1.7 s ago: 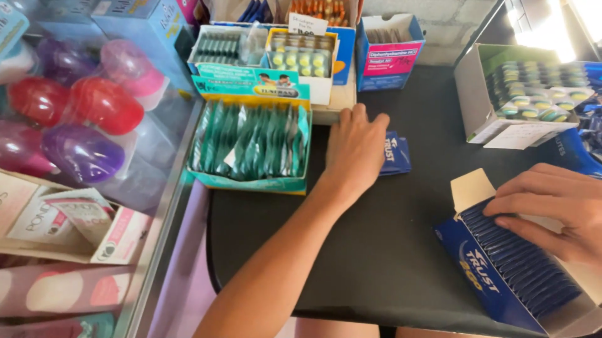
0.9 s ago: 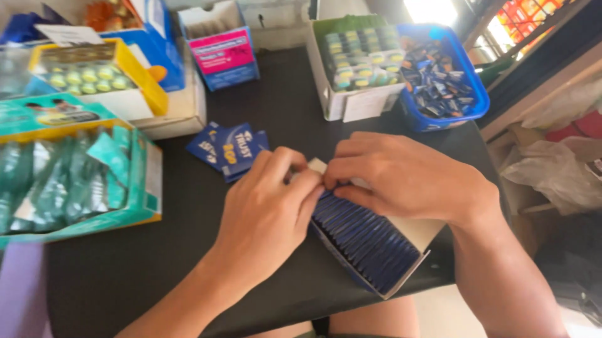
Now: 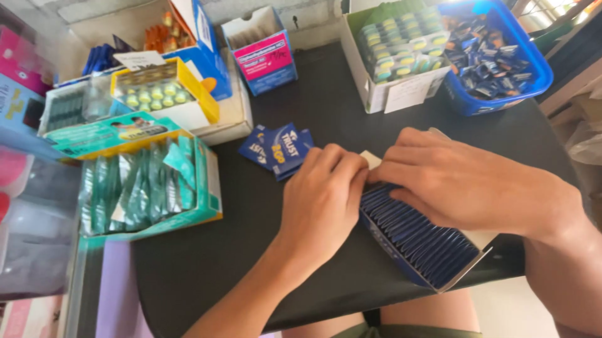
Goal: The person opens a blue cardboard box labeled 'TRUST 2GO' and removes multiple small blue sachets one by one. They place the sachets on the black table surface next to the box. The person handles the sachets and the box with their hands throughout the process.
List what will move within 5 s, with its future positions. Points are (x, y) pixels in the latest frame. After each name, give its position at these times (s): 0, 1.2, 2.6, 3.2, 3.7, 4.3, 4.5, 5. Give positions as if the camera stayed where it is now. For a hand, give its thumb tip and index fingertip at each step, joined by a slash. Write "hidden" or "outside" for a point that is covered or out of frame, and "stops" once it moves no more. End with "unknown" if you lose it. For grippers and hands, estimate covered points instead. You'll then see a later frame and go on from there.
blue TRUST 2GO cardboard box: (420, 233) (410, 219) (410, 219) (405, 222) (403, 224) (404, 224) (398, 223) (382, 221)
blue TRUST 2GO sachet: hidden (355, 124) (252, 194) stops
left hand: (363, 171)/(362, 170) (337, 140)/(318, 117) (329, 153)/(313, 159) (372, 192)/(360, 177) (356, 180)/(357, 173) (354, 175)/(356, 175) (350, 171)/(350, 171) (346, 162)/(343, 163)
right hand: (391, 202)/(378, 185) (377, 126)/(361, 86) (344, 162)/(341, 148) (393, 200)/(370, 174) (385, 205)/(370, 186) (383, 202)/(373, 185) (377, 199)/(359, 178) (370, 198)/(363, 182)

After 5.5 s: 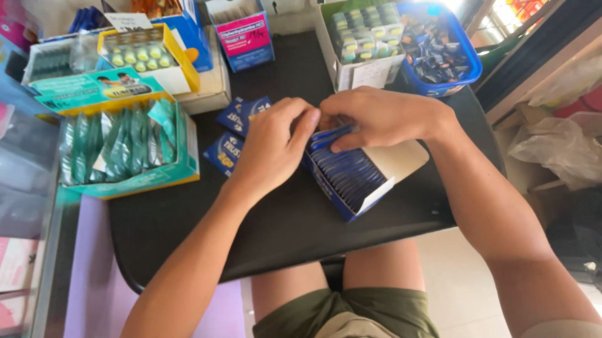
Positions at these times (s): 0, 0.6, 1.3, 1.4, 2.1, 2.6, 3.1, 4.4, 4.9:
blue TRUST 2GO cardboard box: (348, 177) (348, 180) (344, 181) (345, 179) (328, 156) (328, 156) (328, 156) (389, 137) (379, 136)
blue TRUST 2GO sachet: (331, 134) (332, 130) (307, 112) (303, 109) (274, 86) (257, 115) (270, 108) (272, 132) (272, 132)
left hand: (317, 112)/(314, 116) (325, 120)/(308, 127) (314, 126)/(307, 131) (316, 130)/(305, 132) (252, 70)/(249, 65) (228, 106)/(231, 96) (255, 88)/(243, 95) (369, 165)/(353, 125) (355, 158)/(346, 124)
right hand: (335, 151)/(327, 126) (327, 144)/(323, 127) (327, 137)/(333, 131) (328, 138)/(330, 132) (281, 77)/(278, 52) (263, 106)/(252, 93) (277, 109)/(270, 92) (351, 139)/(368, 128) (372, 124)/(379, 116)

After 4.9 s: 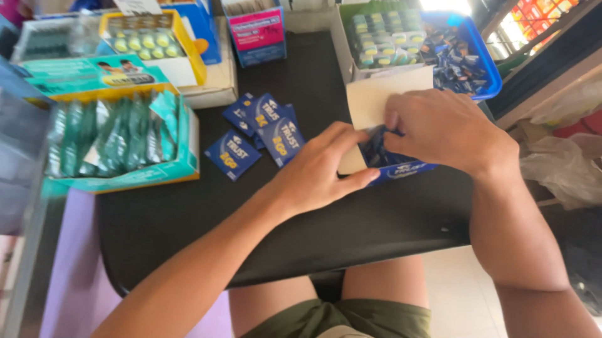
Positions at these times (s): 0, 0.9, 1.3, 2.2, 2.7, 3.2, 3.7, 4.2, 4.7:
blue TRUST 2GO cardboard box: (400, 152) (412, 154) (388, 161) stops
blue TRUST 2GO sachet: (374, 144) (379, 139) (359, 103) (321, 102) (323, 110) (323, 112) (325, 115) stops
left hand: (375, 175)/(367, 138) (387, 182)/(367, 107) (359, 144)/(337, 88) (311, 107)/(307, 80) (284, 113)/(307, 91) (285, 114)/(307, 93) (290, 113)/(307, 94) (288, 114)/(308, 96) (288, 113)/(301, 98)
right hand: (393, 139)/(400, 131) (388, 125)/(387, 123) (380, 91)/(383, 106) (354, 97)/(344, 86) (355, 101)/(342, 93) (354, 104)/(341, 96) (353, 109)/(347, 88) (352, 109)/(345, 83) (353, 112)/(345, 82)

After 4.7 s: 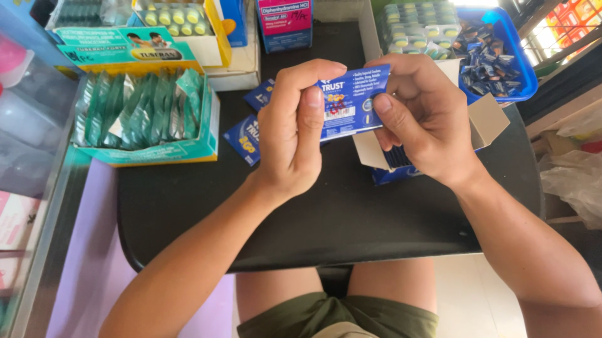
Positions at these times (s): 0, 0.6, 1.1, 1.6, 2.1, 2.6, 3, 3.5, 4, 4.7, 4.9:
blue TRUST 2GO cardboard box: (410, 154) (410, 154) (410, 154) (410, 154) (410, 154) (410, 154) (451, 162) (441, 162) (431, 159) (428, 160) (436, 154)
blue TRUST 2GO sachet: (352, 102) (351, 97) (383, 78) (347, 97) (290, 116) (300, 148) stops
blue TRUST 2GO sachet: hidden hidden hidden hidden hidden hidden hidden hidden (401, 157) (396, 150) (414, 137)
left hand: (316, 94)/(330, 80) (327, 96)/(324, 68) (338, 85)/(362, 69) (328, 83)/(324, 57) (274, 112)/(277, 98) (417, 185)/(409, 161) (407, 178)/(402, 144) (408, 175)/(406, 136) (405, 174)/(398, 150) (403, 172)/(398, 147) (409, 168)/(408, 116)
right hand: (380, 100)/(375, 69) (382, 94)/(386, 79) (368, 131)/(351, 91) (381, 87)/(383, 55) (334, 156)/(315, 138) (425, 116)/(424, 107) (419, 156)/(415, 142) (408, 154)/(405, 150) (402, 164)/(409, 149) (409, 150)/(419, 149) (425, 128)/(438, 123)

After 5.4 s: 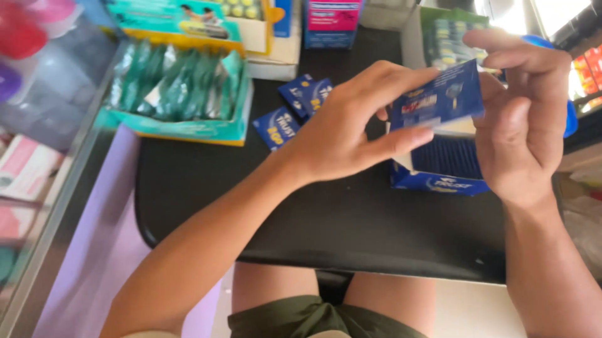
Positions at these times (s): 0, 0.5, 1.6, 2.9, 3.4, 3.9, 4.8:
blue TRUST 2GO cardboard box: (442, 164) (442, 164) (458, 177) (462, 166) (462, 166) (462, 166) (474, 180)
blue TRUST 2GO sachet: (436, 98) (321, 118) (344, 102) stops
blue TRUST 2GO sachet: hidden hidden (430, 166) (448, 100) (321, 138) (316, 162) (316, 162)
left hand: (427, 139)/(437, 73) (320, 93)/(311, 99) (414, 186)/(421, 164) (416, 102)/(428, 65) (330, 117)/(337, 103) (362, 101)/(365, 69) (422, 168)/(422, 158)
right hand: (494, 97)/(486, 76) (339, 137)/(331, 120) (438, 174)/(438, 169) (464, 111)/(503, 82) (331, 189)/(343, 131) (374, 161)/(378, 123) (440, 168)/(452, 151)

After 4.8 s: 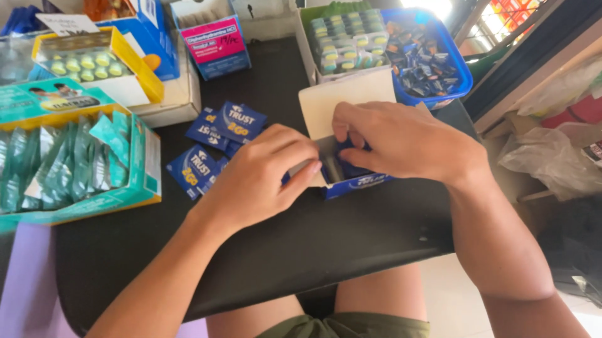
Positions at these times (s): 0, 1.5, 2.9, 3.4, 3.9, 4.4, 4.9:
blue TRUST 2GO cardboard box: (365, 164) (359, 168) (338, 162) (338, 162) (338, 162) (359, 162) (360, 167)
blue TRUST 2GO sachet: (346, 160) (330, 168) (253, 143) (264, 168) (265, 147) stops
left hand: (317, 167)/(313, 158) (315, 171)/(316, 158) (240, 151)/(230, 140) (263, 194)/(252, 156) (280, 162)/(269, 118) (327, 179)/(322, 170) (325, 172)/(325, 133)
right hand: (343, 157)/(350, 134) (324, 173)/(350, 162) (285, 149)/(276, 139) (275, 201)/(274, 175) (327, 114)/(329, 101) (333, 171)/(321, 157) (322, 168)/(350, 160)

